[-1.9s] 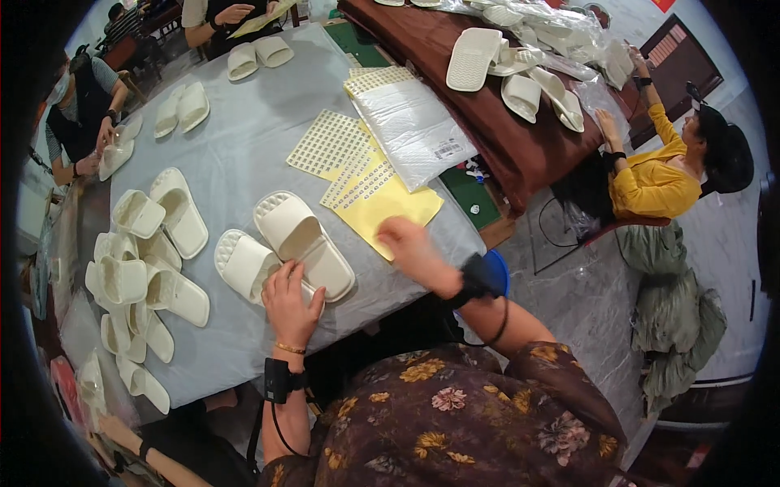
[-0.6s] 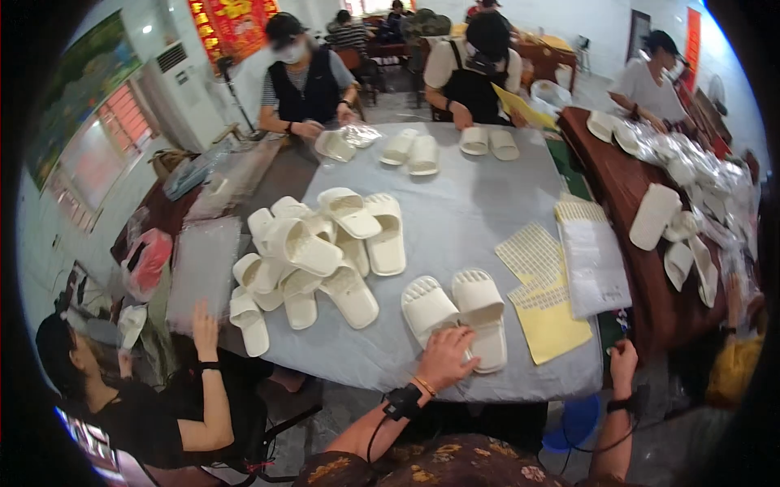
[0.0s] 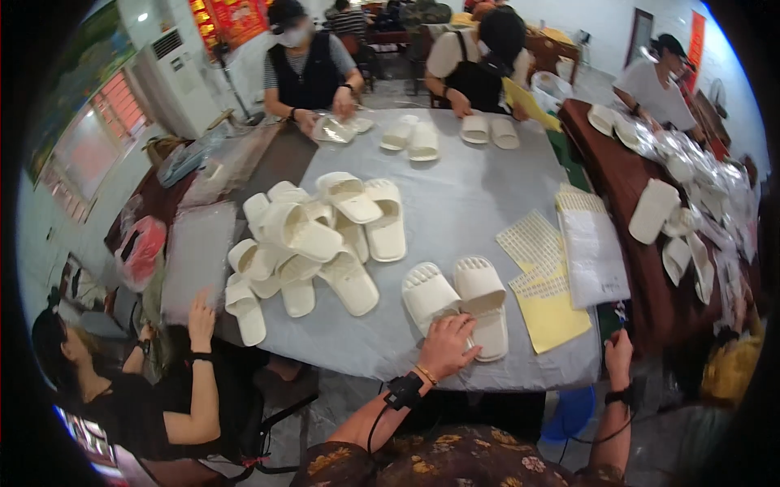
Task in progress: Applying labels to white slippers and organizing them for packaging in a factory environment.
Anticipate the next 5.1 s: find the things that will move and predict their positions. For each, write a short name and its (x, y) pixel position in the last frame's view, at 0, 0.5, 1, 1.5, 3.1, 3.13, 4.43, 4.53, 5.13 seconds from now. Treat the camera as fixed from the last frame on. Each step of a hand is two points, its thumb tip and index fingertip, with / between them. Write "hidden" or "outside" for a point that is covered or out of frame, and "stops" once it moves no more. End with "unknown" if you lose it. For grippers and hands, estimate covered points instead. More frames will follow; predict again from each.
left hand: (478, 347)/(472, 321) (467, 344)/(462, 318) (463, 343)/(459, 315) (477, 345)/(472, 319) unknown
right hand: (609, 342)/(613, 338) (606, 340)/(610, 339) (610, 333)/(610, 328) (612, 338)/(617, 331) (547, 293)/(545, 290) (545, 292)/(543, 289) (542, 273)/(542, 271) (542, 275)/(543, 271) (493, 319)/(495, 316)

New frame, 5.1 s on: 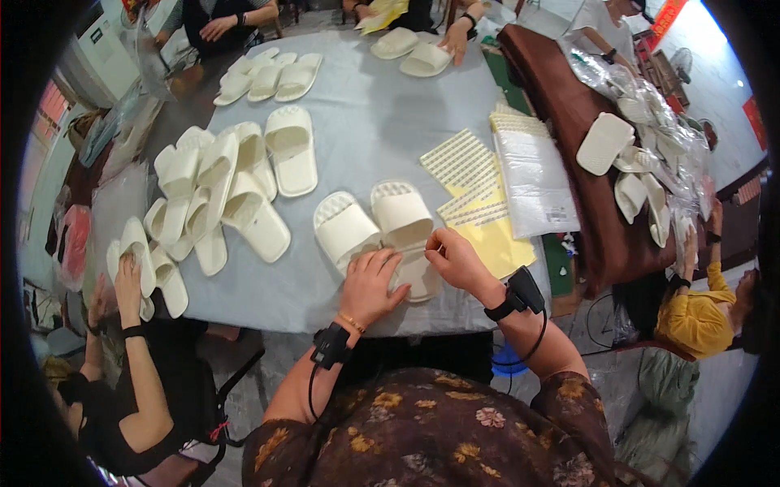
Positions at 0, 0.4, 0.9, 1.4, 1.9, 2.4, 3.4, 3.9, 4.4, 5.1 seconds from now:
white slipper (left foot): (350, 240) (350, 240) (350, 240) (358, 235) (322, 216) (218, 120) stops
white slipper (right foot): (407, 237) (407, 237) (407, 237) (416, 232) (378, 225) (260, 108) stops
white slipper (right foot): (656, 203) (656, 203) (656, 203) (656, 203) (656, 203) (656, 203) (656, 206) (730, 158) (485, 174) (429, 212)
white slipper (left foot): (636, 161) (636, 161) (636, 161) (636, 161) (636, 161) (636, 161) (636, 161) (718, 126) (407, 264) (382, 234)
left hand: (404, 285)/(396, 256) (409, 282)/(401, 253) (411, 284)/(402, 255) (413, 258)/(397, 238) (385, 238)/(354, 234) (264, 168)/(243, 147) (357, 280)/(344, 261) (362, 277)/(350, 254) (383, 245)/(353, 210) (372, 235)/(339, 211)
right hand: (429, 252)/(430, 249) (418, 249)/(421, 246) (421, 247)/(426, 238) (451, 257)/(454, 255) (453, 258)/(454, 256) (452, 259)/(453, 257) (660, 229)/(657, 223) (725, 208)/(723, 191) (551, 232)/(538, 225) (467, 252)/(459, 233)

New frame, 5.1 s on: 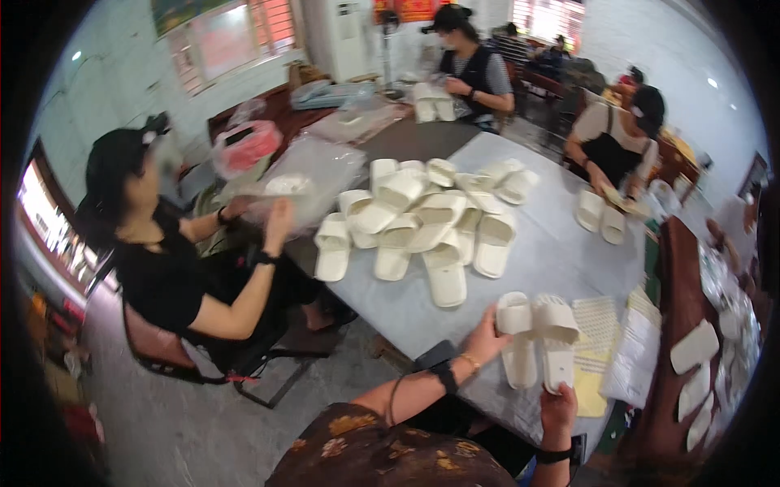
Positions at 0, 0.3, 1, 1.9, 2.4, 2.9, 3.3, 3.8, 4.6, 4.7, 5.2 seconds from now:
left hand: (511, 335)/(498, 305) (505, 327)/(502, 310) (519, 370)/(530, 350) (517, 379)/(528, 354) stops
right hand: (562, 385)/(563, 370) (553, 394)/(555, 383) (539, 382)/(544, 371) (536, 370)/(537, 373) (535, 372)/(540, 371) (536, 379)/(535, 375) (537, 373)/(539, 374) (540, 374)/(542, 374) (544, 360)/(547, 360) stops

